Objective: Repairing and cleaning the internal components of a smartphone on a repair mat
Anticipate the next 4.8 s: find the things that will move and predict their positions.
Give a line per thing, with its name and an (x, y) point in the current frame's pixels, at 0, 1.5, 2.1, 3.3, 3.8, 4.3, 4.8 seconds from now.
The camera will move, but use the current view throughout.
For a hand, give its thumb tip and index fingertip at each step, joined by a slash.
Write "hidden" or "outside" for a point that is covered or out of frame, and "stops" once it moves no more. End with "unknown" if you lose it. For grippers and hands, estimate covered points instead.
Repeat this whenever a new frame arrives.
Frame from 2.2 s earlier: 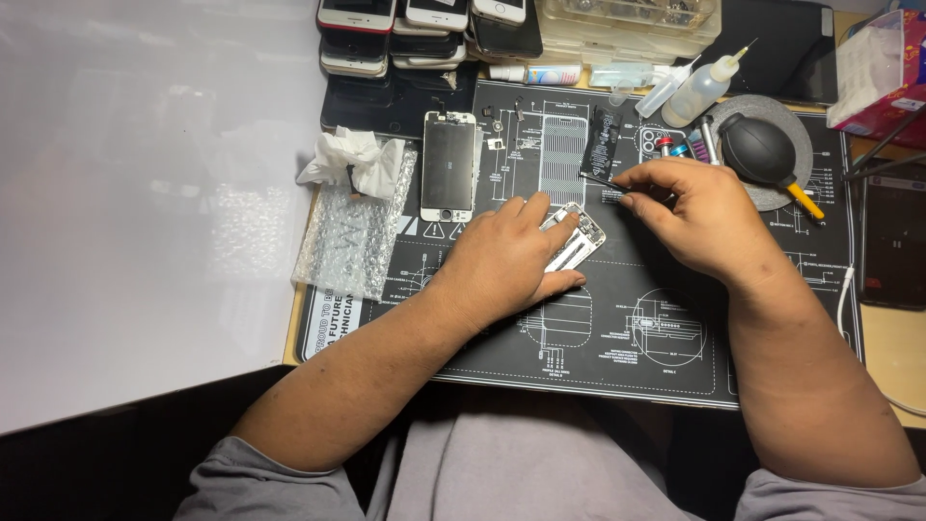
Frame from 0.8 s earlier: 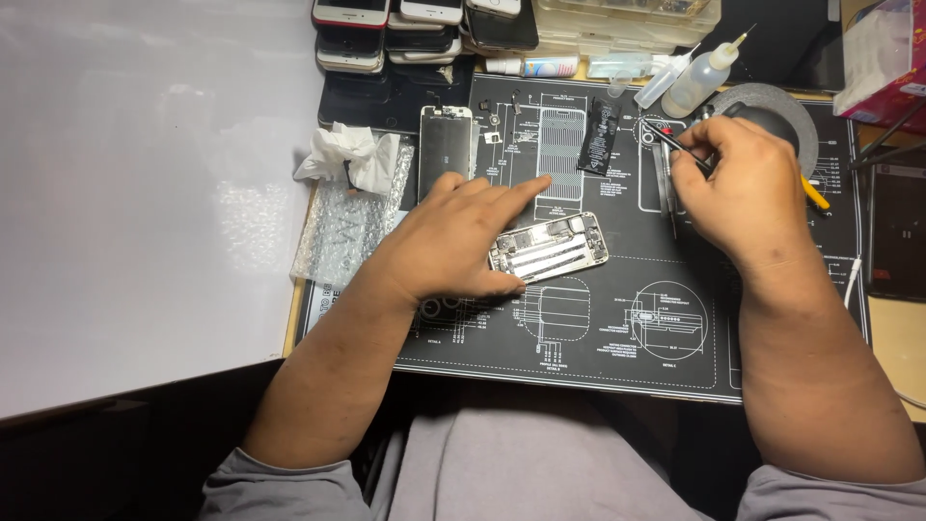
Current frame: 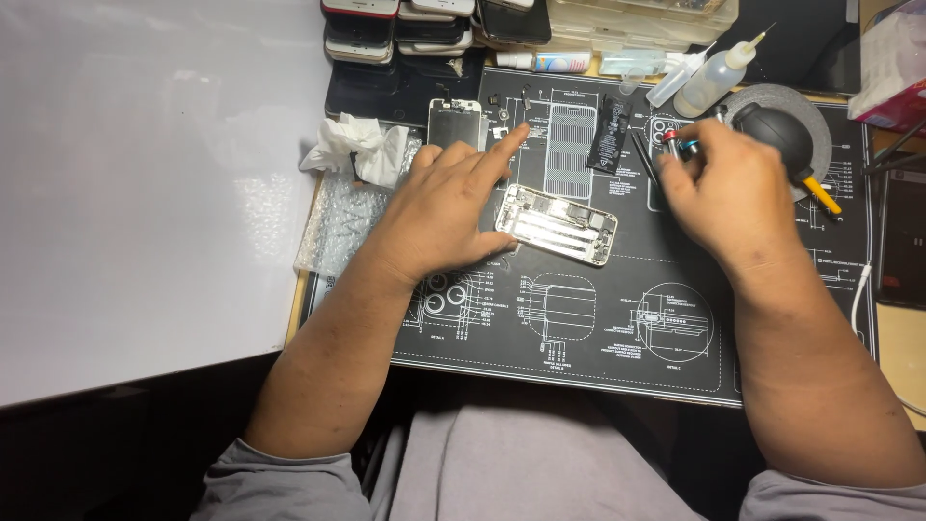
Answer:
open smartphone chassis: (556, 226) (592, 263) stops
red-capped precision screwdriver: (673, 149) (689, 127) (630, 154) (552, 205) stops
left hand: (514, 251)/(522, 127) (544, 267)/(570, 179) (543, 263)/(544, 218) (543, 257)/(534, 228) stops
right hand: (667, 157)/(681, 142) (695, 127)/(715, 112) (636, 188)/(648, 109) (569, 209)/(573, 163) (572, 209)/(570, 165) (571, 212)/(568, 180) (571, 210)/(573, 172)

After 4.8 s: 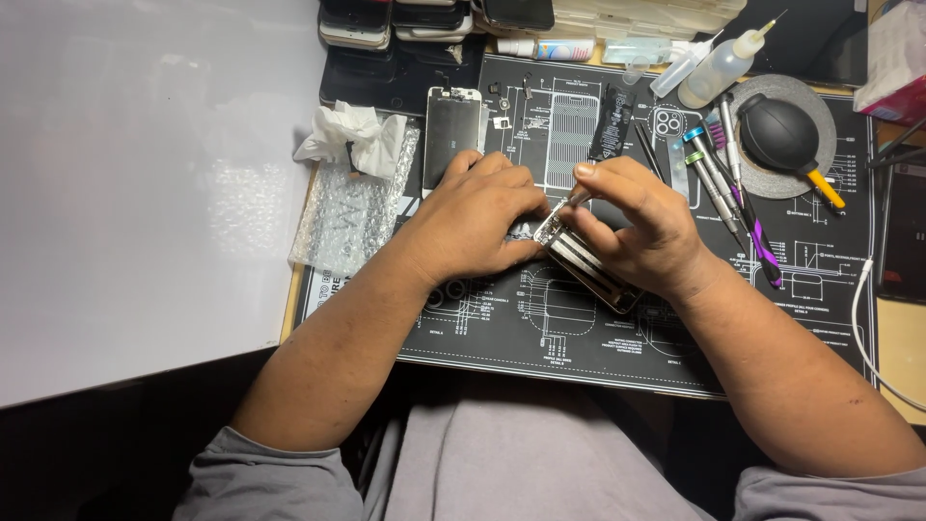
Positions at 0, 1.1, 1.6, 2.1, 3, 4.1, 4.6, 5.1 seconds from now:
open smartphone chassis: (587, 260) (587, 260) (587, 260) (587, 260) (587, 260) (576, 244) stops
black tweezers: (650, 153) (650, 153) (650, 153) (650, 153) (650, 153) (650, 153) (650, 153) (683, 147)
red-capped precision screwdriver: (567, 201) (576, 194) (576, 194) (581, 190) (712, 79) (618, 142) (636, 197) (636, 197)
left hand: (543, 251)/(534, 220) (542, 251)/(535, 220) (541, 250)/(536, 219) (542, 251)/(536, 219) (544, 258)/(550, 212) (556, 264)/(538, 206) stops
right hand: (575, 204)/(578, 165) (577, 205)/(589, 145) (575, 207)/(584, 150) (576, 208)/(596, 139) (672, 116)/(657, 109) (634, 189)/(627, 188) (738, 205)/(743, 205) (638, 153)/(650, 154)

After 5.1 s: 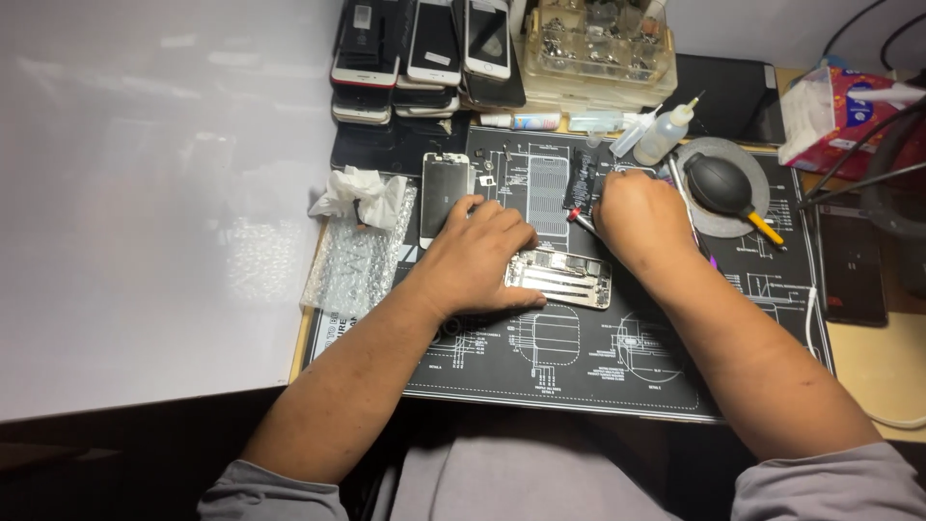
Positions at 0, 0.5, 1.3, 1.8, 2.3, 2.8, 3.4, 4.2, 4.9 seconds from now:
open smartphone chassis: (558, 279) (558, 279) (558, 279) (558, 279) (558, 279) (549, 303) (553, 287) stops
black tweezers: (626, 189) (652, 178) (707, 226) (719, 277) (728, 314) (735, 342) hidden hidden hidden
left hand: (545, 301)/(527, 247) (546, 305)/(530, 247) (545, 301)/(527, 246) (547, 304)/(532, 244) (546, 304)/(533, 244) (524, 330)/(522, 271) stops
right hand: (606, 202)/(617, 202) (680, 177)/(676, 175) (680, 275)/(666, 285) (694, 392)/(664, 429) (741, 372)/(704, 428) (712, 299)/(676, 335) (774, 343)/(732, 402) (743, 339)/(698, 401) (788, 307)/(771, 405)

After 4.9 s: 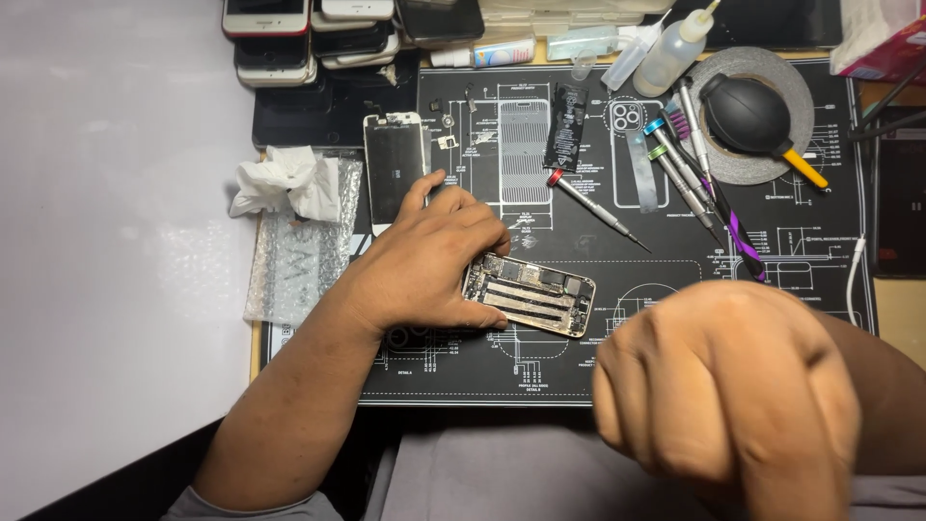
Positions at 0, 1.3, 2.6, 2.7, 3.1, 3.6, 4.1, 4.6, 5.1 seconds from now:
black tweezers: hidden hidden hidden hidden hidden (696, 263) (638, 100) (635, 119) (633, 166)
left hand: (502, 328)/(494, 258) (503, 327)/(495, 257) (501, 312)/(488, 243) (501, 312)/(486, 245) (501, 315)/(489, 246) (483, 307)/(488, 241) (501, 290)/(497, 226) (499, 287)/(501, 249) (493, 286)/(500, 248)
right hand: (841, 463)/outside (766, 514)/outside (749, 475)/(779, 395) (766, 477)/(816, 382) (742, 496)/(774, 398) (689, 265)/(675, 298) (609, 168)/(620, 161) (608, 185)/(615, 168) (663, 213)/(661, 197)

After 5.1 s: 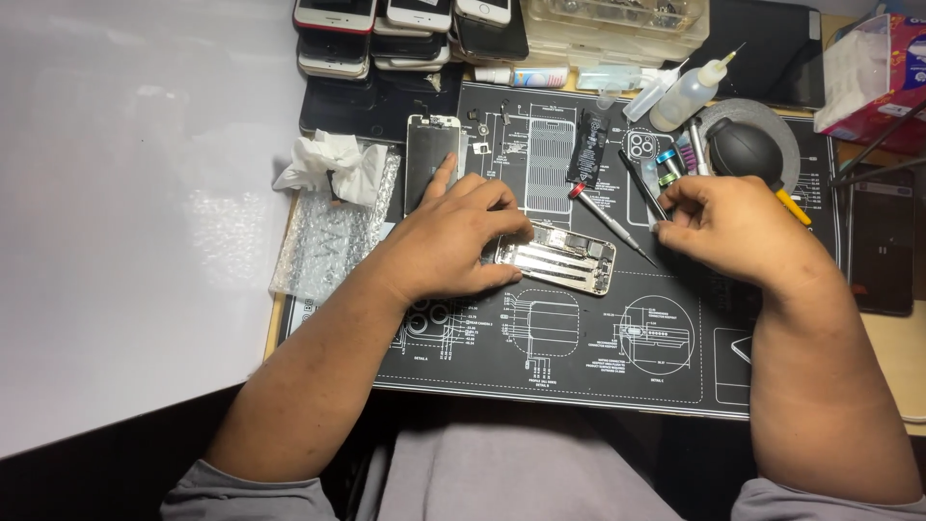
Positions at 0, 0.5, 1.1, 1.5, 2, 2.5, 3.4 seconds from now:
black tweezers: (644, 187) (616, 166) (616, 166) (627, 185) (660, 199) (664, 210) hidden
red-capped precision screwdriver: (611, 223) (594, 204) (615, 188) (617, 232) stops
left hand: (516, 279)/(525, 244) (519, 283)/(533, 210) (518, 288)/(531, 205) (520, 287)/(533, 204) (518, 288)/(534, 205) (517, 290)/(533, 204) (520, 284)/(530, 218)
right hand: (669, 231)/(667, 217) (599, 217)/(612, 211) (618, 209)/(627, 200) (638, 217)/(651, 207) (677, 214)/(677, 220) (710, 223)/(712, 225) outside/(873, 406)

